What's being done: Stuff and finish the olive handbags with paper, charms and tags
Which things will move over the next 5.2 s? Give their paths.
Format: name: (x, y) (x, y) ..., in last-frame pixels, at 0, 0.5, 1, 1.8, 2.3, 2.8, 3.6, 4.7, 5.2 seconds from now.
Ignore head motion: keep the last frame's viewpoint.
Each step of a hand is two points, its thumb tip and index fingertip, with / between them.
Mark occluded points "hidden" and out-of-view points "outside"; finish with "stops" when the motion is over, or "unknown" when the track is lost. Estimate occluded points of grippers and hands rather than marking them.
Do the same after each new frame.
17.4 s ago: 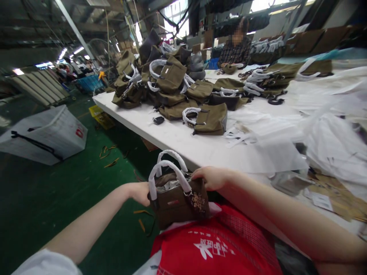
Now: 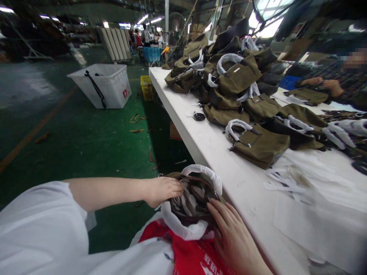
olive handbag with wrapped handles and charm: (189, 208) (193, 199) (189, 211) (196, 207) (200, 206) (197, 202) (192, 207) (188, 211) (240, 209)
gray-beige stuffing paper: (192, 200) hidden hidden hidden hidden (197, 186) hidden hidden hidden
left hand: (167, 203)/(183, 198) (188, 192)/(184, 186) (189, 201)/(187, 196) (176, 174)/(174, 162) (182, 174)/(181, 186) (180, 165)/(177, 169) unknown

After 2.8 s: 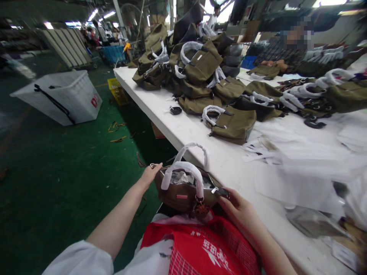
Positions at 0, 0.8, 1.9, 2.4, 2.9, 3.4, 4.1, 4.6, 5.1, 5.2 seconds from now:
olive handbag with wrapped handles and charm: (186, 194) (180, 201) (176, 206) (216, 191) (257, 180) (268, 189) (290, 229) (214, 213) (213, 197) (214, 196)
right hand: (222, 199)/(221, 191) (211, 203)/(212, 213) (205, 213)/(207, 223) (283, 202)/(287, 221) (319, 189)/(313, 191) (308, 178)/(290, 187) (267, 221)/(284, 231) (206, 200)/(209, 183) (260, 156)/(260, 154) (257, 156)/(259, 154)

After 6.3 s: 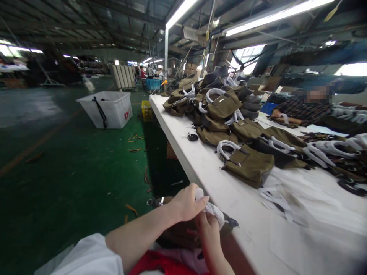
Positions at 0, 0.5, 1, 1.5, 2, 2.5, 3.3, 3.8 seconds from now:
olive handbag with wrapped handles and charm: (189, 228) (188, 225) (190, 226) (186, 225) (183, 229) (183, 229) (181, 229) (181, 232)
narrow white tag strip: (205, 211) (214, 228) (206, 196) (205, 196) (202, 202) (205, 205) (202, 202) (206, 211)
left hand: (205, 195)/(199, 197) (206, 182)/(204, 193) (205, 194)/(205, 201) (204, 195)/(203, 202) (204, 205)/(201, 212) (203, 199)/(198, 211) (200, 202)/(201, 214) (206, 210)/(198, 220)
right hand: (198, 205)/(197, 215) (214, 239)/(208, 221) (208, 196)/(209, 202) (205, 197)/(209, 205) (205, 203)/(201, 201) (213, 201)/(208, 202) (204, 207)/(205, 210) (206, 202)/(209, 215)

